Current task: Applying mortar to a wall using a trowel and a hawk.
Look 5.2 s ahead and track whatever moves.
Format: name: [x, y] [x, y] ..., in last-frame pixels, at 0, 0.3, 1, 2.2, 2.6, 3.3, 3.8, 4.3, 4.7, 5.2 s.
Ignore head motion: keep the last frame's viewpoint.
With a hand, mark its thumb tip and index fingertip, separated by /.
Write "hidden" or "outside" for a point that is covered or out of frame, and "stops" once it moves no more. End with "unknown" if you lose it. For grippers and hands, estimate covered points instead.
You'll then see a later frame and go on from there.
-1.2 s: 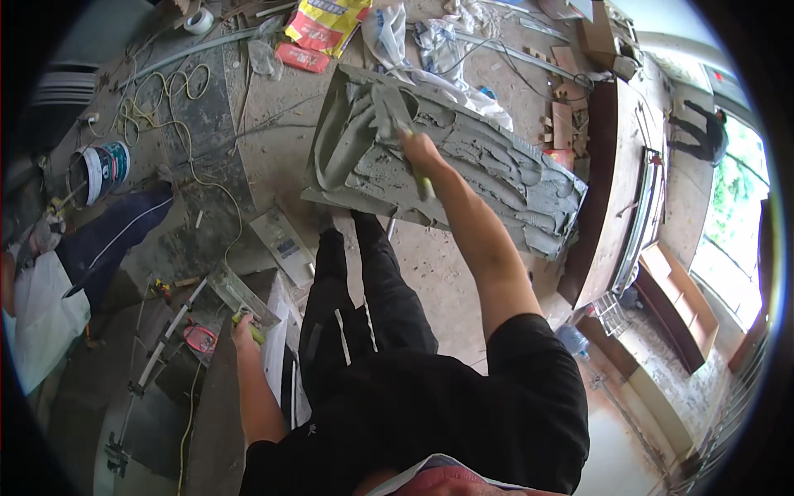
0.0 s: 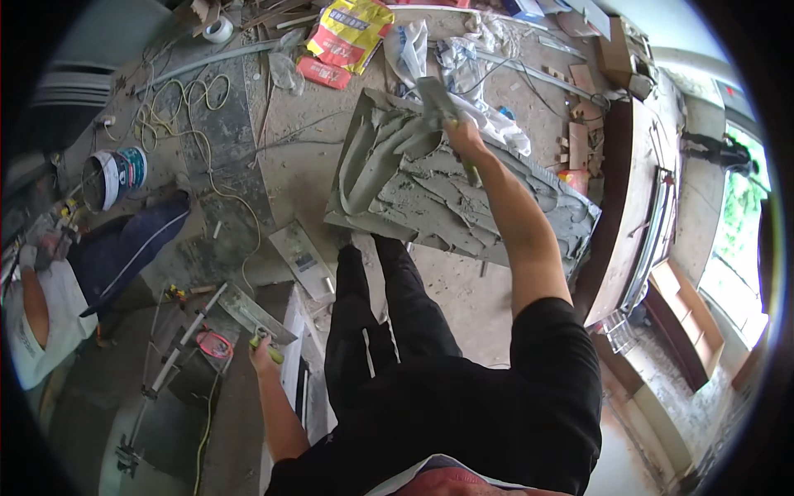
narrow mortar trowel with green handle: [447, 117] [363, 132] [337, 224] [347, 250] [315, 234] [421, 277] [470, 275] [460, 279] [500, 281] [437, 332]
rectangular flat trowel with green handle: [258, 321] [267, 324] [275, 320] [274, 336] [273, 342] [256, 309] [273, 293] [268, 292] [271, 283] [277, 263]
left hand: [269, 334]/[266, 328] [274, 336]/[272, 332] [277, 345]/[274, 340] [280, 351]/[276, 347] [279, 354]/[275, 350] [258, 327]/[255, 322] [268, 310]/[265, 303] [264, 308]/[260, 303] [265, 301]/[261, 292] [269, 280]/[266, 270]
right hand: [454, 121]/[455, 134] [383, 147]/[392, 154] [343, 241]/[358, 243] [361, 262]/[372, 264] [335, 245]/[343, 245] [416, 293]/[419, 294] [458, 284]/[457, 289] [455, 282]/[446, 285] [491, 283]/[481, 286] [439, 328]/[429, 329]

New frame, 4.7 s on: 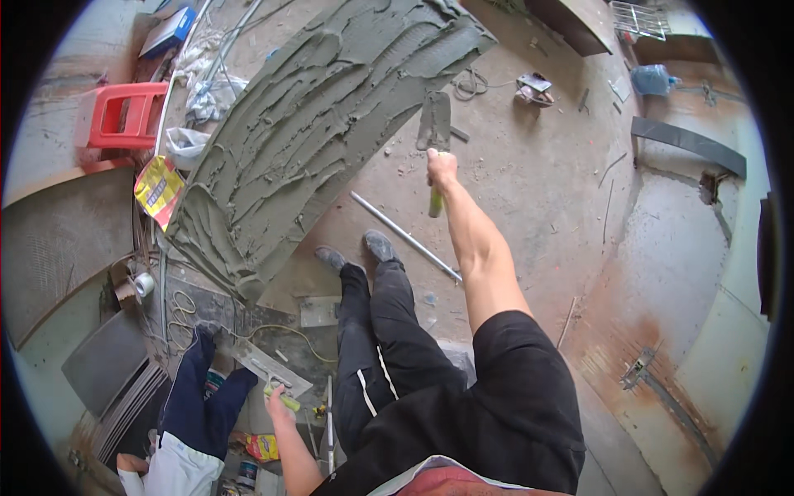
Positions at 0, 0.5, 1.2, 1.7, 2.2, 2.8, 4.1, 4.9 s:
narrow mortar trowel with green handle: [435, 139] [464, 247] [361, 93] [450, 11] outside [458, 19] [392, 126] [465, 166]
rectangular flat trowel with green handle: [274, 373] [261, 360] [270, 366] [290, 338] [280, 326] [307, 318] [399, 363] [476, 369]
left hand: [280, 388]/[275, 385] [267, 374]/[263, 370] [285, 382]/[280, 380] [305, 360]/[298, 357] [295, 355]/[288, 352] [322, 343]/[315, 341] [425, 371]/[416, 369] [497, 371]/[497, 366]
right hand: [432, 154]/[430, 167] [459, 244]/[457, 253] [393, 99]/[400, 101] [455, 16]/[460, 29] [448, 6]/[452, 20] [464, 24]/[470, 44] [411, 139]/[422, 138] [478, 166]/[486, 160]

